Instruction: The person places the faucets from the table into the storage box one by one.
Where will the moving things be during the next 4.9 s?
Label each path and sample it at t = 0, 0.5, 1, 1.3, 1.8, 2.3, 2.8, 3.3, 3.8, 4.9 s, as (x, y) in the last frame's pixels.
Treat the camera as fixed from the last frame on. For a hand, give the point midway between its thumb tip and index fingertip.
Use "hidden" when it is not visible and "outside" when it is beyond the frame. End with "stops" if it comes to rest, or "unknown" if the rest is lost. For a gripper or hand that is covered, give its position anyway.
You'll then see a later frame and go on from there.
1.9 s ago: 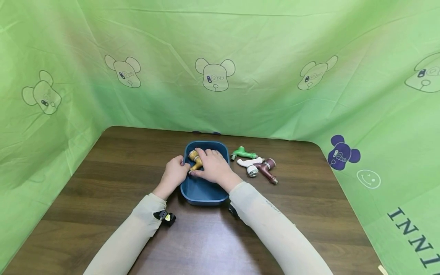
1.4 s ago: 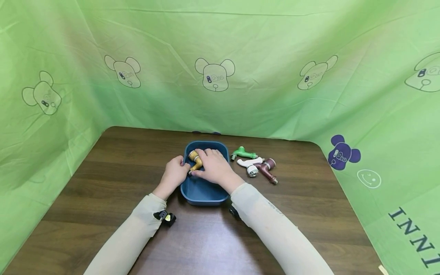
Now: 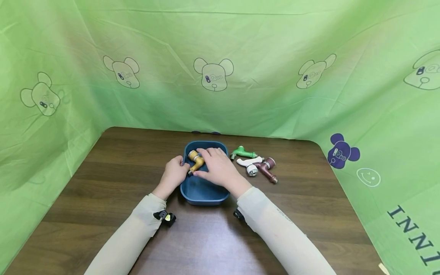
right hand: (208, 161) (211, 161) (213, 161) (216, 162) (219, 162) (223, 163) (226, 163) (232, 163) (238, 162) (252, 162)

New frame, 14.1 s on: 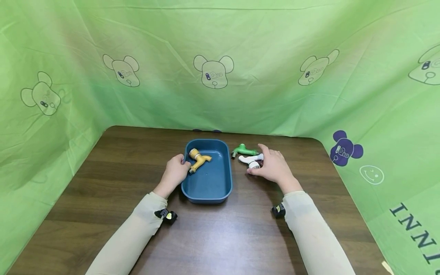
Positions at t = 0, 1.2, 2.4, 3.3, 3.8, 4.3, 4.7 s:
white faucet: (251, 160) (254, 159) (254, 163) (249, 165) (245, 166) (241, 167) (237, 169)
right hand: (265, 157) (268, 156) (269, 160) (264, 163) (261, 164) (257, 165) (251, 167)

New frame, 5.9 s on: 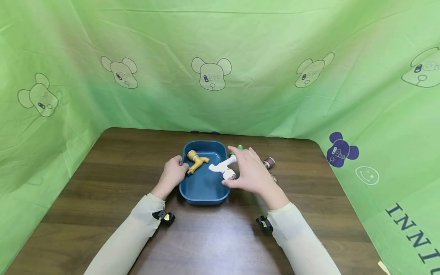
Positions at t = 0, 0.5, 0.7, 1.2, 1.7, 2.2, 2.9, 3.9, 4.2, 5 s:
white faucet: (223, 167) (220, 166) (219, 167) (216, 166) (214, 167) (210, 168) (206, 169) (201, 172) stops
right hand: (237, 164) (234, 163) (232, 163) (229, 163) (226, 164) (222, 164) (219, 166) (214, 168) stops

